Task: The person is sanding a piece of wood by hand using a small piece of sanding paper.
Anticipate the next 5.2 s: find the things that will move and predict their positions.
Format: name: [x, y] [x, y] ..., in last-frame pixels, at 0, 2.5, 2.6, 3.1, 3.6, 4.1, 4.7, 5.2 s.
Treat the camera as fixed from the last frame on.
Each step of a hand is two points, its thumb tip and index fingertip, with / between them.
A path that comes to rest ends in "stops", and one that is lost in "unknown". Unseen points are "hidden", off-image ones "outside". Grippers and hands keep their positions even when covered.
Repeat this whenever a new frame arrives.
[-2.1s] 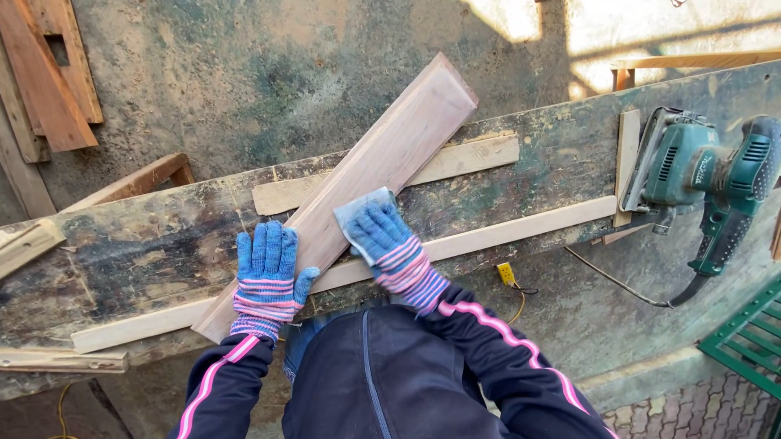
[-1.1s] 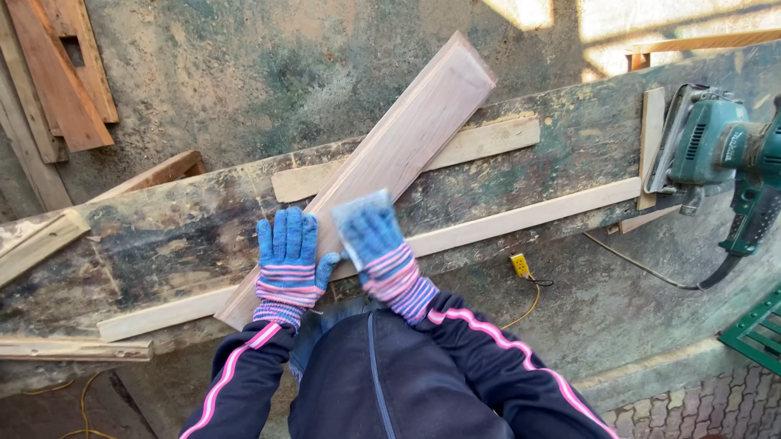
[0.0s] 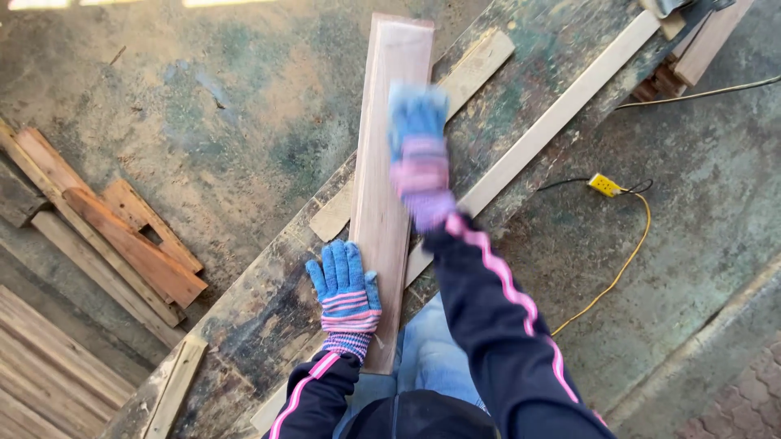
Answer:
wide pale wooden board: [388, 195] [402, 161] stops
folded piece of sandpaper: [417, 112] [370, 213] [365, 231] [369, 246] [385, 220] [425, 119] [437, 145] [422, 213]
left hand: [372, 274]/[349, 244] [367, 262]/[331, 244] [363, 265]/[326, 250] [357, 273]/[320, 266] [354, 270]/[319, 262] [382, 258]/[340, 242] stops
right hand: [404, 153]/[400, 114] [383, 238]/[354, 205] [380, 250]/[351, 228] [387, 263]/[357, 245] [390, 239]/[370, 210] [415, 140]/[411, 102] [431, 169]/[414, 136] [422, 207]/[412, 194]

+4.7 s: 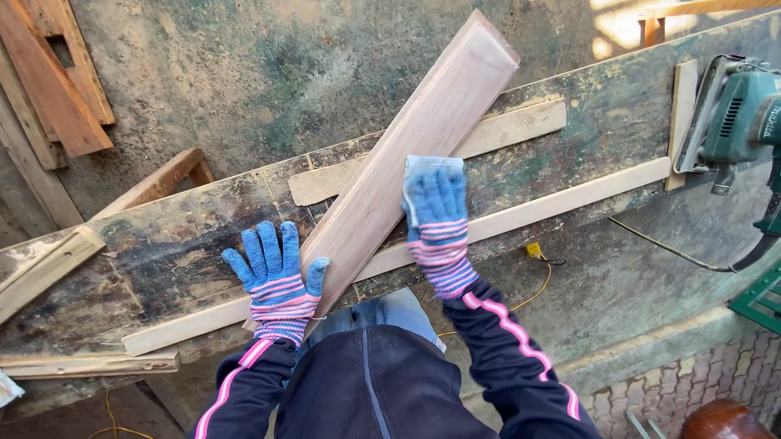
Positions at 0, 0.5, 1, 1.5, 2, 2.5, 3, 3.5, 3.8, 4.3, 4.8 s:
wide pale wooden board: [386, 176] [385, 178] [383, 193] [364, 221] [389, 204] [381, 211] [349, 241] [338, 320] [302, 309] [310, 336] [324, 294]
folded piece of sandpaper: [433, 185] [381, 231] [448, 123] [450, 181] [553, 62] [636, 158] [482, 90] [513, 201] [380, 406] [339, 356] [454, 419]
left hand: [326, 263]/[286, 225] [322, 262]/[287, 226] [310, 266]/[277, 233] [321, 280]/[288, 245] [344, 298]/[302, 258] [303, 317]/[227, 343] [275, 356]/[266, 347] [253, 423]/[254, 381] [285, 403]/[268, 374] outside/[355, 426] [255, 329]/[279, 262]
right hand: [413, 201]/[418, 168] [384, 224]/[381, 208] [416, 176]/[425, 152] [425, 209]/[420, 186] [535, 63]/[543, 40] [623, 163]/[631, 141] [470, 111]/[470, 83] [513, 219]/[516, 196] [418, 414]/[388, 384] [355, 353]/[342, 336] [470, 406]/[446, 397]

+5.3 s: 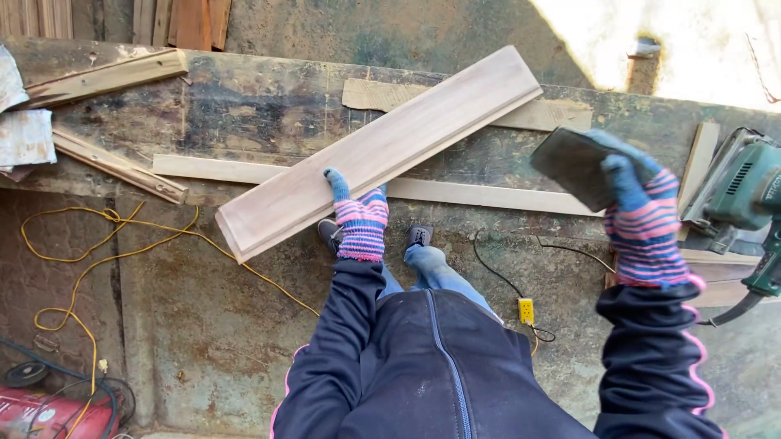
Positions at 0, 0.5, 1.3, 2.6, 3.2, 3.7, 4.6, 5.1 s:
wide pale wooden board: [384, 151] [400, 133] [400, 133] [415, 119] stops
folded piece of sandpaper: [578, 166] [521, 145] [462, 151] [405, 119] [386, 115] [396, 134] [382, 151] [389, 157]
left hand: [336, 175]/[355, 180] [356, 218]/[367, 190] [334, 208]/[352, 187] [347, 151]/[333, 122] [345, 149]/[333, 122] [345, 148]/[333, 121] [347, 134]/[333, 107] [353, 133]/[343, 107]
right hand: [610, 162]/[600, 141] [535, 143]/[534, 130] [474, 150]/[475, 135] [396, 144]/[402, 106] [402, 119]/[396, 81] [395, 167]/[386, 125] [384, 166]/[383, 134] [394, 161]/[402, 133]

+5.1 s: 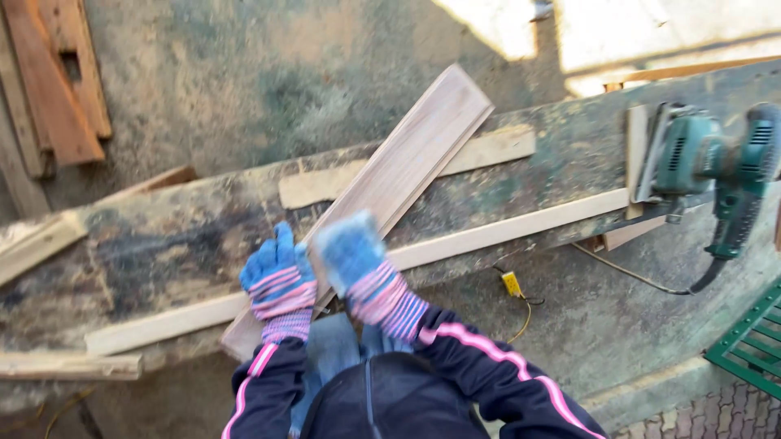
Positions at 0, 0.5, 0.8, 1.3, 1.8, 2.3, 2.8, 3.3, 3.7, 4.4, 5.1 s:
wide pale wooden board: [364, 210] [370, 218] [370, 214] [365, 215] [359, 219] [383, 193] [328, 324] [267, 400] outside outside outside
folded piece of sandpaper: [347, 241] [424, 182] [475, 108] [448, 107] [441, 120] [370, 202] [340, 304] [306, 366] outside outside outside
left hand: [305, 249]/[285, 227] [312, 249]/[292, 227] [313, 248]/[289, 225] [306, 251]/[284, 228] [303, 254]/[280, 231] [261, 334]/[259, 330] [206, 435]/[201, 404] outside outside outside outside
right hand: [353, 240]/[353, 215] [426, 173]/[422, 148] [442, 141]/[444, 107] [413, 145]/[416, 112] [431, 164]/[431, 144] [361, 235]/[344, 214] [334, 337]/[314, 314] [290, 389]/[277, 377] outside outside outside

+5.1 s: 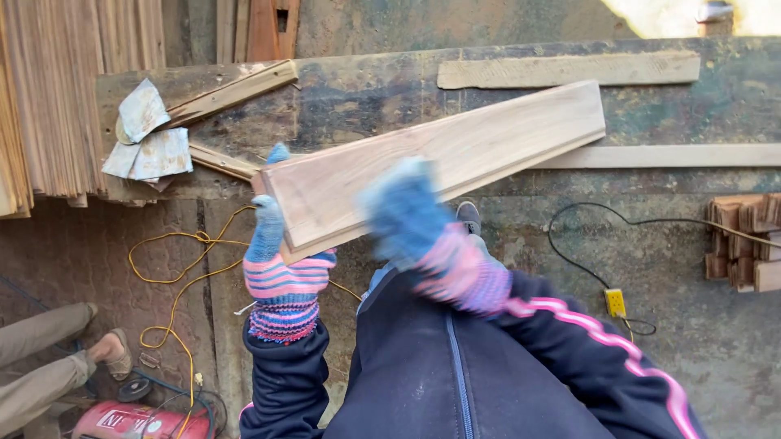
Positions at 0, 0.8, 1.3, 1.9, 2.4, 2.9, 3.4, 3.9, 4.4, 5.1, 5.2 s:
wide pale wooden board: [433, 163] [436, 181] [393, 184] [374, 184] [449, 155] [461, 155] [423, 175] [446, 144] [442, 166] [450, 122] [448, 123]
folded piece of sandpaper: [397, 198] [452, 188] [564, 132] [551, 122] [480, 144] [387, 202] [529, 159] [561, 113] [504, 75] [486, 99] [477, 100]
left hand: [255, 202]/[274, 163] [286, 209]/[297, 171] [281, 267]/[257, 221] [271, 232]/[262, 188] [292, 183]/[307, 169] [295, 200]/[316, 188] [245, 254]/[279, 237] [345, 253]/[354, 257] [342, 273]/[343, 272] [430, 154]/[432, 114] [434, 154]/[439, 116]
right hand: [391, 245]/[370, 219] [442, 230]/[427, 213] [551, 174]/[531, 159] [531, 154]/[524, 131] [492, 178]/[483, 141] [385, 238]/[362, 222] [523, 181]/[518, 163] [561, 122]/[571, 103] [503, 97]/[500, 68] [482, 115]/[491, 85] [447, 117]/[463, 84]

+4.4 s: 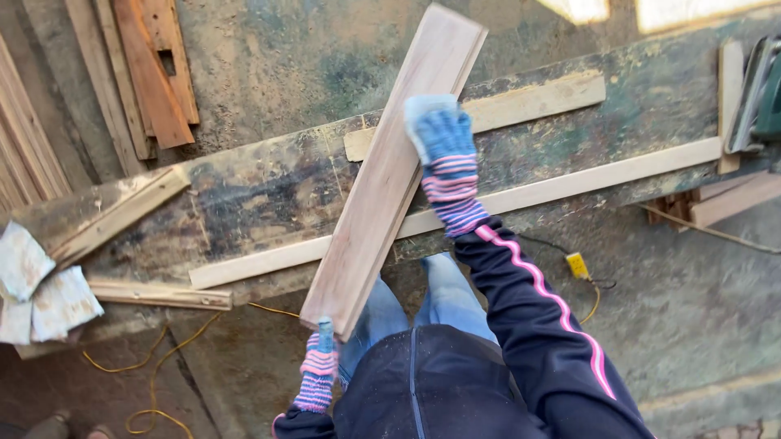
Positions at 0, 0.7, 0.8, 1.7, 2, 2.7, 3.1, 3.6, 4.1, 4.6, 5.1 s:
wide pale wooden board: [390, 173] [386, 159] [385, 156] [372, 154] [373, 158] [391, 132] [387, 135] [400, 111] [405, 109] [392, 116] [380, 124]
folded piece of sandpaper: [432, 122] [419, 144] [408, 153] [400, 106] outside outside outside outside outside [419, 125] [404, 146]
left hand: [314, 338]/[316, 324] [371, 223]/[363, 181] [376, 217]/[372, 176] [377, 206]/[374, 170] [386, 213]/[381, 173] [468, 92]/[454, 57] [450, 107]/[449, 103] [435, 104]/[427, 71] [370, 72]/[348, 49] [385, 167]/[361, 128] [380, 175]/[360, 132]
right hand: [435, 144]/[425, 116] [417, 162]/[420, 129] [380, 175]/[389, 140] [383, 128]/[386, 85] [403, 11]/outside outside outside outside [516, 11]/outside [408, 156]/[410, 111] [394, 176]/[389, 136]

